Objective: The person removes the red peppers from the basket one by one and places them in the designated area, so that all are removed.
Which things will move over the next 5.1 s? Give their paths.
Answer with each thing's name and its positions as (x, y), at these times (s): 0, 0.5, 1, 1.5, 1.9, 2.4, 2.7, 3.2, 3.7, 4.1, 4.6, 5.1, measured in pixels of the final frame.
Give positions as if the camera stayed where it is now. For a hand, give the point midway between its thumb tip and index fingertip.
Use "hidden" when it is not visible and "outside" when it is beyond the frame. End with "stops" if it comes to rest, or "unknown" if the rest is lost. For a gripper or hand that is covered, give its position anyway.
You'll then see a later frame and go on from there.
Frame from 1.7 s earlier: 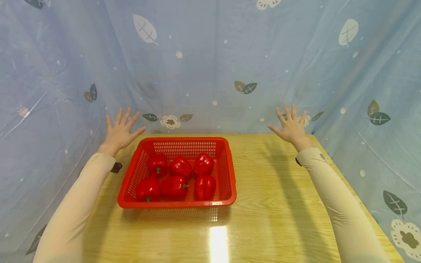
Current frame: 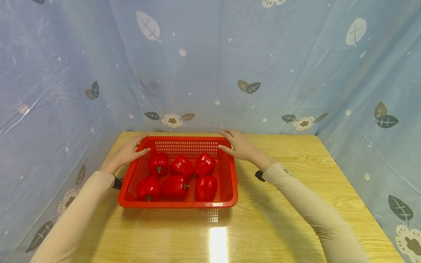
red bell pepper: (205, 164) (205, 164) (205, 164) (205, 164) (205, 164) (205, 164) (204, 164) (203, 164) (204, 158) (207, 152) (213, 144) (228, 138)
right hand: (220, 140) (211, 145) (205, 153) (201, 158) (201, 161) (203, 162) (204, 162) (204, 161) (205, 155) (208, 149) (216, 143) (233, 137)

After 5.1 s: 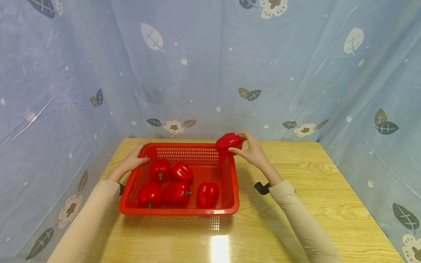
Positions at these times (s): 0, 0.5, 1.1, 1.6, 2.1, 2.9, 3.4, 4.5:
red bell pepper: (229, 144) (247, 143) (265, 148) (275, 151) (281, 153) (290, 155) stops
right hand: (234, 142) (253, 141) (270, 145) (280, 148) (287, 151) (297, 154) (297, 153) (293, 149)

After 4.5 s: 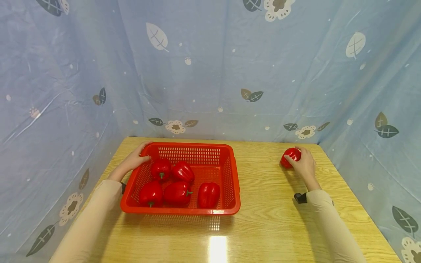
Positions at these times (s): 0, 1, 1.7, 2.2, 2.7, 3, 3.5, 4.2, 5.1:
right hand: (294, 151) (265, 145) (246, 147) (235, 150) (222, 156) (215, 165) (204, 181) (202, 193) (204, 196)

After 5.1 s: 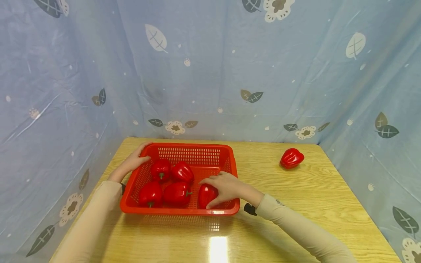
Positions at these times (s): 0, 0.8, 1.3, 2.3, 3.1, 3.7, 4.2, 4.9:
red bell pepper: (208, 195) (210, 183) (215, 174) (233, 166) (251, 167) (263, 173) (275, 175) (292, 178)
right hand: (203, 197) (205, 183) (211, 172) (231, 164) (251, 165) (263, 169) (275, 171) (294, 173)

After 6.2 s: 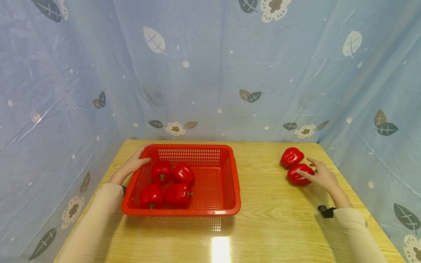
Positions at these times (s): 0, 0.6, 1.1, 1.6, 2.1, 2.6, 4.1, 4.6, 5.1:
right hand: (305, 166) (297, 156) (276, 151) (255, 152) (235, 154) (223, 153) (191, 158) (185, 163) (180, 167)

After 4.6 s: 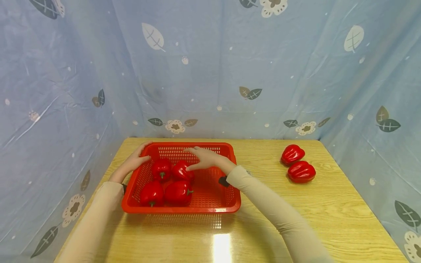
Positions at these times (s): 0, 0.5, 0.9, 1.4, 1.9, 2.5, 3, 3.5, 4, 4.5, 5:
red bell pepper: (183, 171) (183, 171) (182, 171) (182, 170) (185, 166) (191, 155) (203, 147) (215, 144) (225, 142) (234, 142) (242, 142)
right hand: (185, 161) (180, 165) (179, 169) (182, 168) (185, 164) (193, 150) (207, 143) (219, 139) (230, 138) (239, 137) (247, 138)

